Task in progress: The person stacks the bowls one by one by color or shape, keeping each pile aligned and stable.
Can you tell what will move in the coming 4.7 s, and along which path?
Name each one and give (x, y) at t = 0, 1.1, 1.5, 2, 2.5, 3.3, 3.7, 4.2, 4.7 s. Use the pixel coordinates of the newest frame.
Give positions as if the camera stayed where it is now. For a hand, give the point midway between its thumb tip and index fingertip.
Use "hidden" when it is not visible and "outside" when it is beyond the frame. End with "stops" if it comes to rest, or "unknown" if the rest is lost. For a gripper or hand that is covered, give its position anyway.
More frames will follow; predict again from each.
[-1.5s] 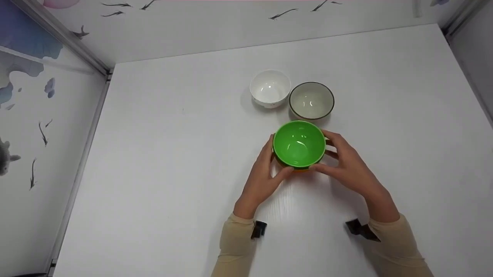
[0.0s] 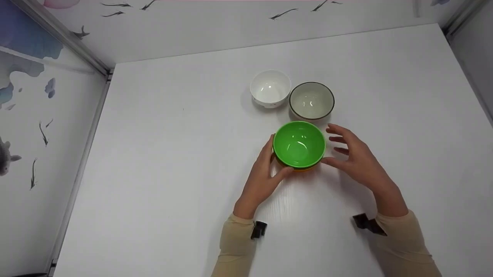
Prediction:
right hand: (326, 144) (336, 127) (335, 123) (333, 116) (330, 115) (327, 112) stops

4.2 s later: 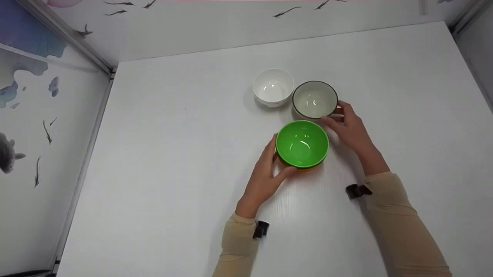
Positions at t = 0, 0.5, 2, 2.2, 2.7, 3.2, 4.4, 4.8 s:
right hand: (331, 110) (331, 109) (330, 106) (330, 105) (332, 105) (333, 106) (339, 106) (340, 104)

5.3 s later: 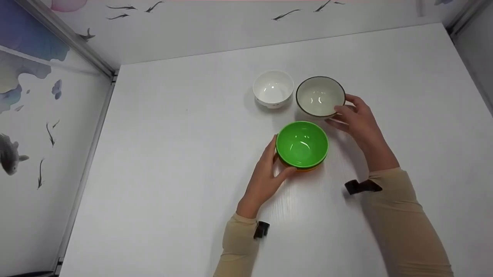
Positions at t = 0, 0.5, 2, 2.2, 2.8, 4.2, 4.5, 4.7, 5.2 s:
pale ceramic bowl with dark rim: (320, 97) (320, 96) (318, 101) (317, 104) (311, 115) (306, 130) (306, 133) (306, 136) (306, 139)
right hand: (339, 102) (340, 101) (338, 104) (338, 105) (333, 114) (324, 137) (324, 140) (323, 143) (322, 147)

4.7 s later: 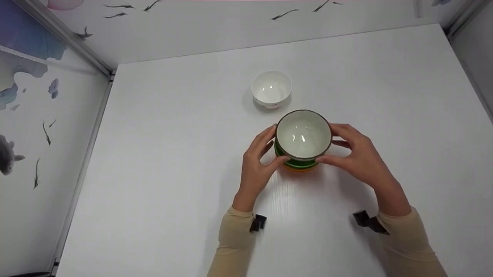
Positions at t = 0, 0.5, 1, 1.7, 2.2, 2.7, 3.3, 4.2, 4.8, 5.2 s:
left hand: (287, 141) (287, 144) (286, 146) (286, 147) (286, 147) (286, 148) (286, 148) (281, 143) (273, 127) (267, 116)

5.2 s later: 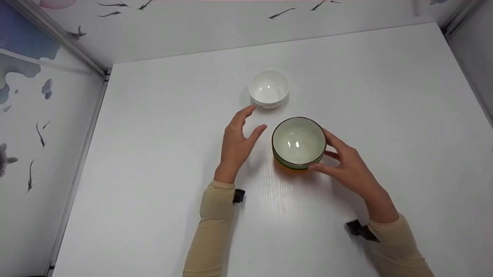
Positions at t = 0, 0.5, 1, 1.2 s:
left hand: (265, 117) (258, 105) (256, 97) (257, 97)

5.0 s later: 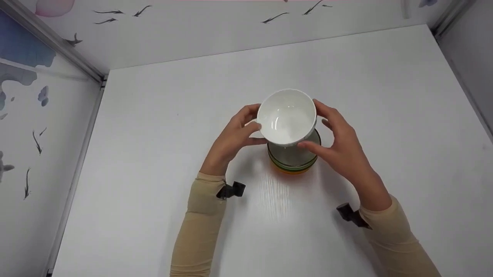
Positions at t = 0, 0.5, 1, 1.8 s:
white ceramic bowl: (287, 117) (293, 132) (294, 138) (294, 139)
left hand: (267, 117) (282, 138) (284, 144) (282, 144)
right hand: (308, 124) (313, 139) (313, 144) (314, 145)

